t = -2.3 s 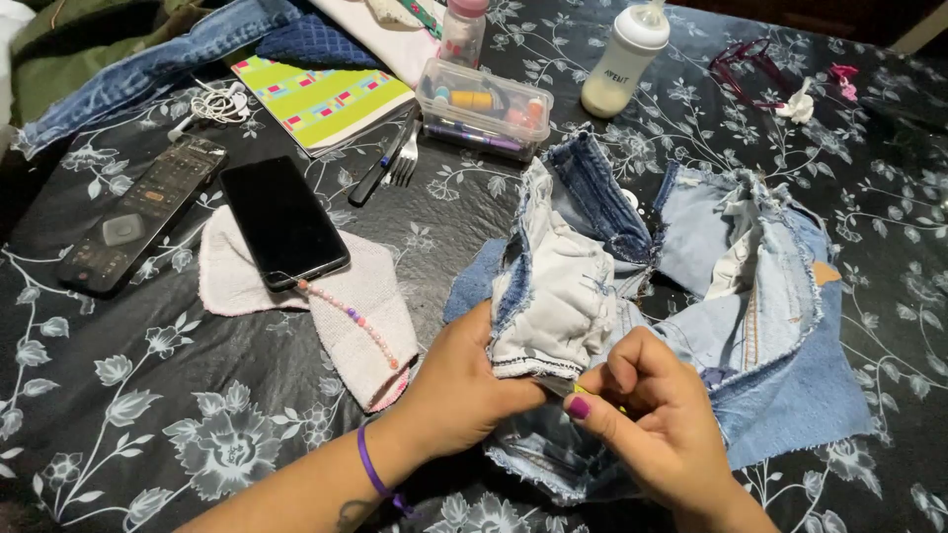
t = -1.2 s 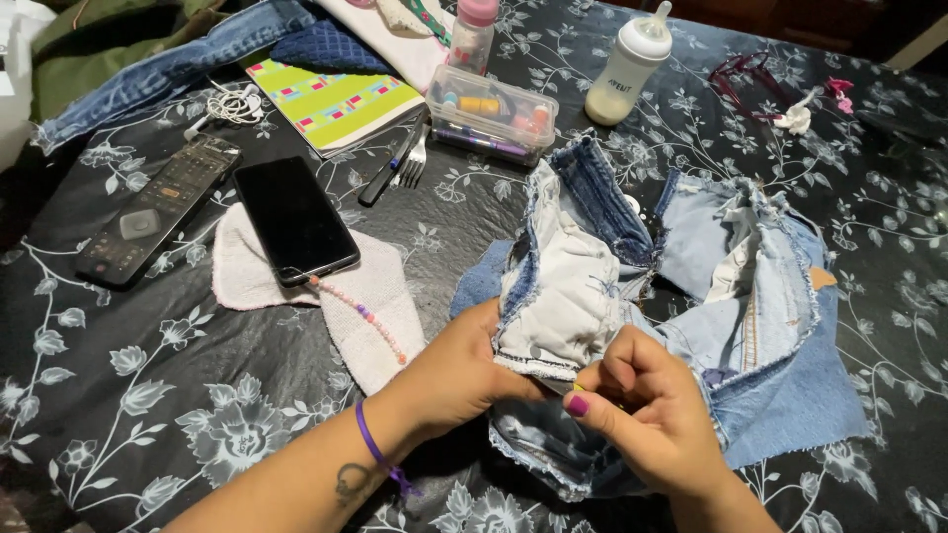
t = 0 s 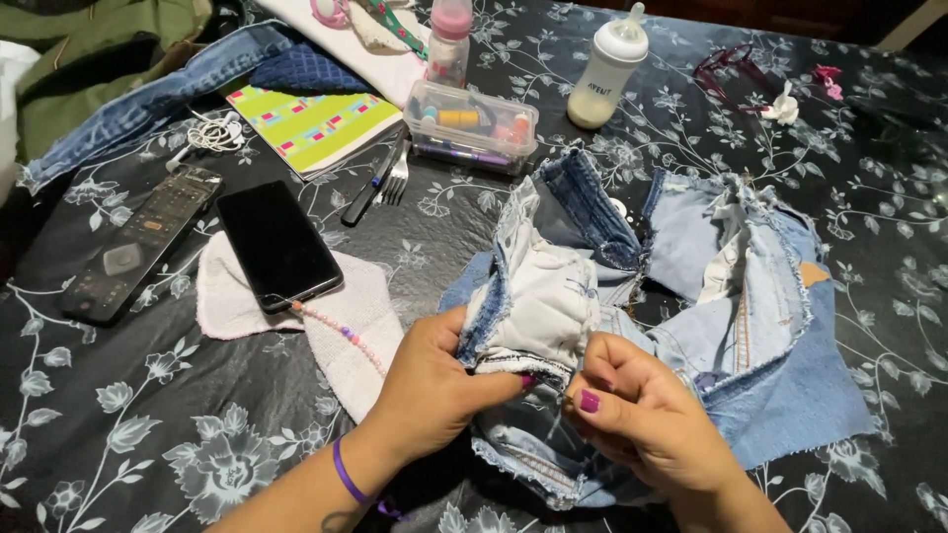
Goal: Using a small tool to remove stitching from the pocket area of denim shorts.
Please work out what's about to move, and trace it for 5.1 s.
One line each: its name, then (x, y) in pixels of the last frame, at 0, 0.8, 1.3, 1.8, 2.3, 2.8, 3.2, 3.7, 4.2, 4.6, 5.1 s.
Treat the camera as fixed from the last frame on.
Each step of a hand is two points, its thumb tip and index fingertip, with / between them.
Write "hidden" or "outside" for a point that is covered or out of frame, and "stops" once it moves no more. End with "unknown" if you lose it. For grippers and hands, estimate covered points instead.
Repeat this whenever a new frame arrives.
yellow-handled thread snips: (567, 394) (562, 385) (579, 386) (560, 390) (555, 389) (549, 385) (550, 391) (544, 388) (572, 378) (589, 393) (589, 394)
left hand: (523, 378)/(515, 356) (521, 380)/(517, 364) (512, 377)/(521, 353) (512, 378)/(505, 365) (511, 380)/(507, 364) (513, 383)/(515, 363) (503, 377)/(497, 363) (504, 378)/(496, 366) (508, 373)/(509, 342) (508, 381)/(499, 357) (509, 384)/(500, 361)
right hand: (576, 394)/(613, 388) (566, 387)/(605, 386) (585, 382)/(628, 387) (565, 393)/(599, 393) (561, 389)/(595, 388) (556, 389)/(593, 391) (559, 392)/(589, 391) (552, 388)/(584, 388) (578, 375)/(610, 382) (569, 400)/(622, 402) (567, 405)/(617, 403)

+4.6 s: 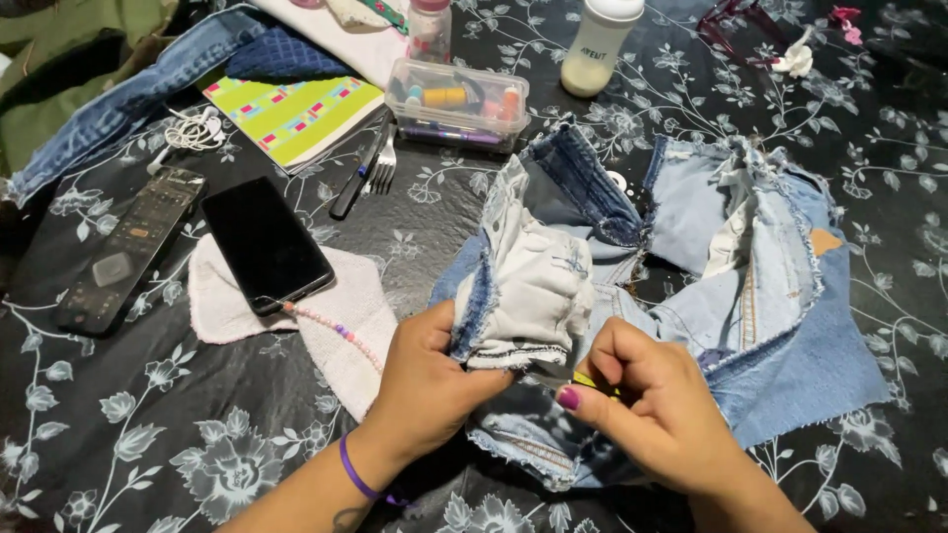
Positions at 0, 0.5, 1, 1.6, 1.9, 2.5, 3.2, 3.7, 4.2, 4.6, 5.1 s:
yellow-handled thread snips: (584, 381) (584, 382) (573, 380) (593, 390) (590, 391) (587, 395) (591, 393) (585, 395) (571, 402) (567, 401) (562, 403)
left hand: (502, 371)/(491, 347) (503, 373)/(493, 351) (511, 373)/(512, 331) (509, 379)/(499, 349) (504, 382)/(487, 367) (520, 385)/(519, 339) (516, 383)/(516, 340) (513, 384)/(512, 349) (516, 391)/(522, 350) (510, 393)/(518, 356) (514, 394)/(515, 364)
right hand: (563, 389)/(618, 389) (562, 394)/(613, 389) (562, 383)/(620, 386) (570, 404)/(627, 397) (568, 408)/(624, 401) (573, 409)/(631, 394) (575, 406)/(637, 397) (568, 411)/(628, 398) (586, 413)/(633, 396) (581, 412)/(630, 396) (576, 412)/(624, 398)

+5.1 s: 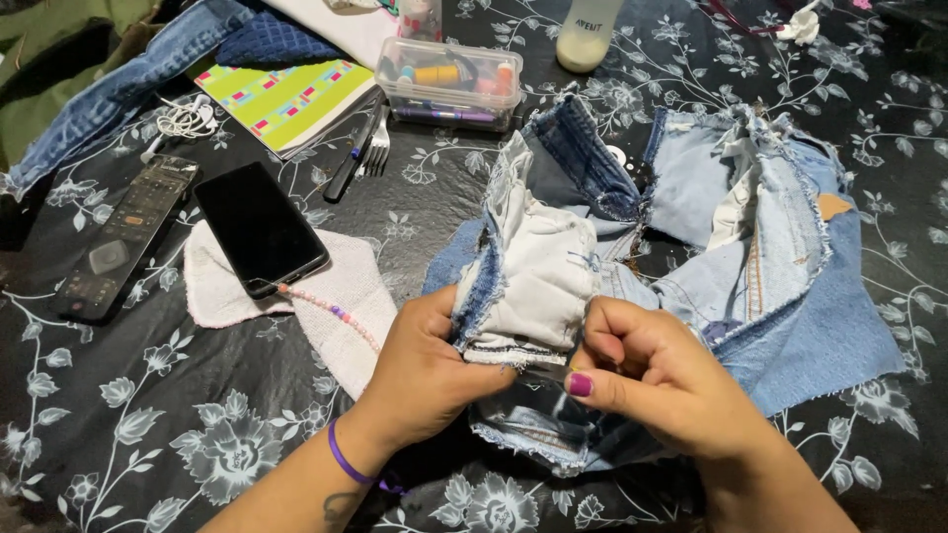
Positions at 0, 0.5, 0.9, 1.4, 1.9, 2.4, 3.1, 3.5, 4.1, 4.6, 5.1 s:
left hand: (510, 366)/(510, 335) (506, 362)/(513, 318) (505, 365)/(504, 338) (506, 368)/(502, 340) (518, 379)/(488, 365) (512, 376)/(509, 348) (508, 377)/(501, 348) (524, 394)/(488, 378) (540, 374)/(518, 312) (516, 351)/(509, 311) (501, 358)/(492, 337)
right hand: (573, 381)/(622, 366) (579, 383)/(626, 365) (575, 375)/(621, 362) (575, 379)/(622, 365) (572, 388)/(611, 373) (597, 379)/(629, 365) (581, 380)/(621, 367) (572, 387)/(540, 362) (586, 381)/(635, 363) (580, 379)/(615, 378) (579, 364)/(604, 373)

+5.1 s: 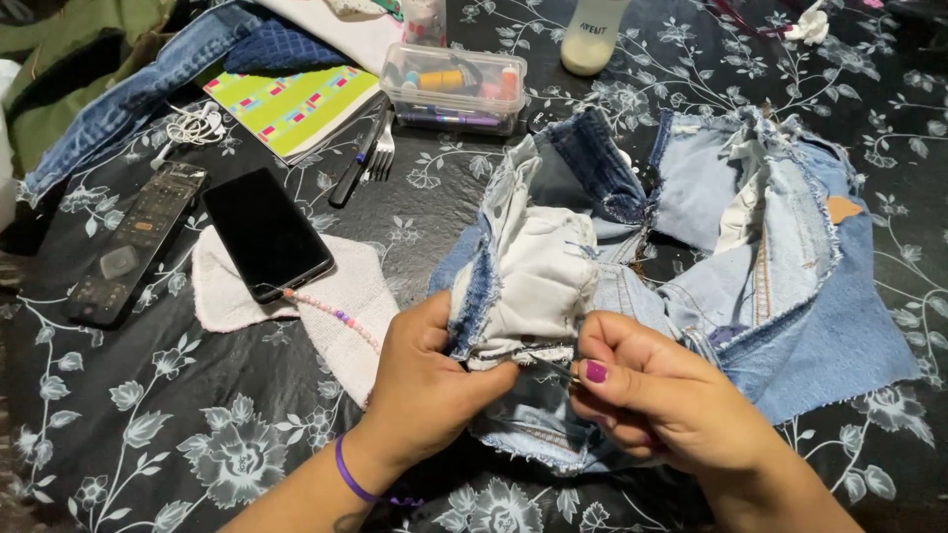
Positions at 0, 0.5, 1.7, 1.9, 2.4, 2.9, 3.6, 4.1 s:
left hand: (505, 362)/(496, 340) (502, 363)/(453, 359) (511, 352)/(511, 317) (507, 349)/(511, 299) (505, 355)/(492, 337) (512, 349)/(512, 295) stops
right hand: (583, 368)/(608, 377) (579, 370)/(609, 379) (591, 356)/(623, 363) (579, 362)/(608, 371) (576, 364)/(606, 372) (580, 364)/(611, 372) (577, 363)/(605, 372) (576, 355)/(605, 360)

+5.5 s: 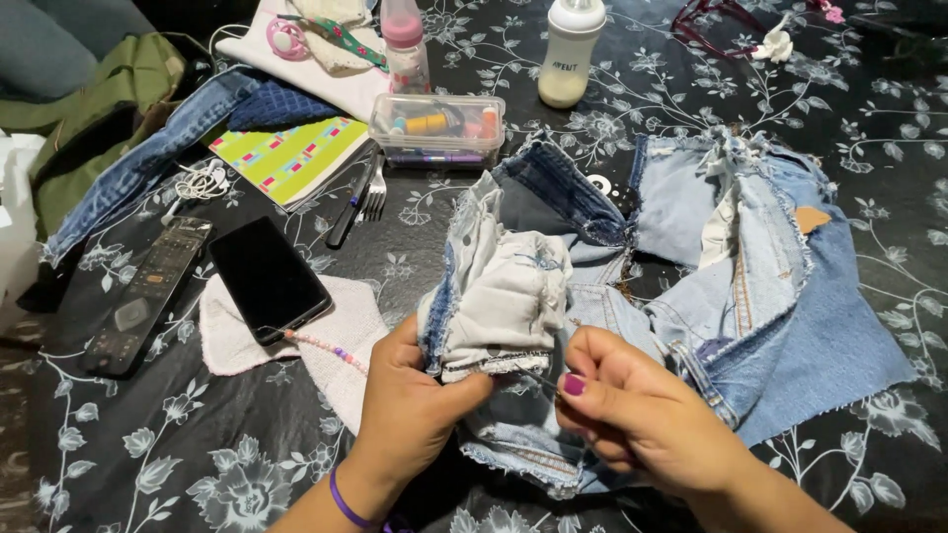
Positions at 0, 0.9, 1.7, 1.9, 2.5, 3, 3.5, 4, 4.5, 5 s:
left hand: (487, 375)/(482, 327) (495, 380)/(486, 329) (493, 380)/(493, 331) (492, 384)/(491, 344) (491, 384)/(487, 351) (496, 384)/(470, 373) (490, 382)/(490, 330) (491, 379)/(488, 335) (506, 385)/(495, 318) (495, 387)/(491, 346)
right hand: (562, 381)/(587, 388) (550, 401)/(585, 398) (547, 411)/(586, 403) (548, 408)/(572, 394) (546, 407)/(574, 395) (546, 411)/(571, 393) (530, 408)/(561, 401) (527, 402)/(549, 408) (554, 385)/(595, 391) (559, 395)/(596, 395)

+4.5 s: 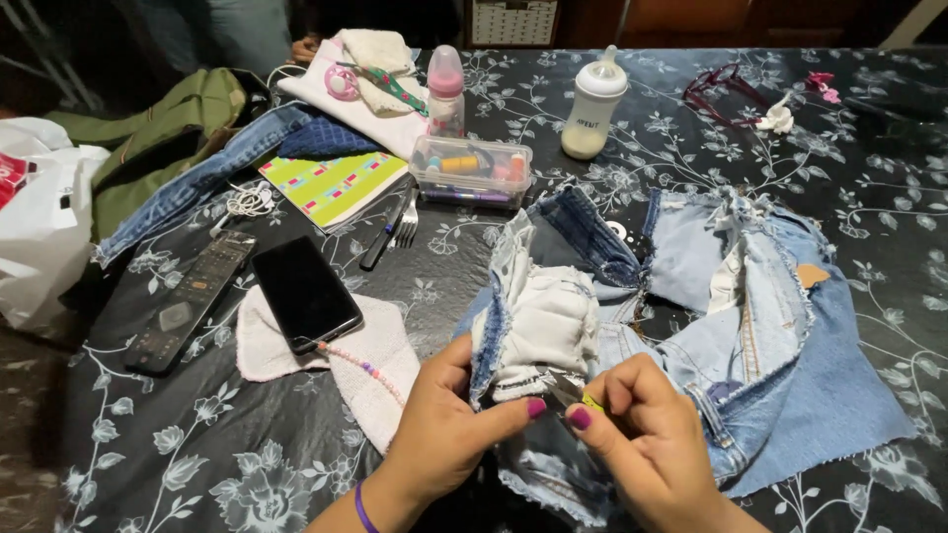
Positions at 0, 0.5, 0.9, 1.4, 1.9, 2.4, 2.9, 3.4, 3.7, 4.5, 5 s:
yellow-handled thread snips: (588, 401) (577, 419) (576, 417) (577, 428) (578, 429) (577, 434) (573, 440) (580, 444) (583, 446) (574, 443) (572, 437)
left hand: (539, 402)/(529, 342) (524, 407)/(522, 369) (526, 410)/(526, 367) (524, 422)/(533, 380) (521, 425)/(522, 394) (522, 431)/(517, 405) (531, 437)/(532, 405) (520, 437)/(514, 411) (520, 434)/(509, 412) (522, 437)/(508, 416) (523, 433)/(513, 411)
right hand: (579, 409)/(617, 417) (584, 419)/(617, 422) (584, 417)/(616, 421) (588, 426)/(624, 427) (587, 426)/(623, 426) (589, 431)/(620, 428) (585, 436)/(615, 427) (590, 438)/(616, 429) (597, 438)/(621, 427) (585, 440)/(609, 429) (585, 435)/(616, 425)

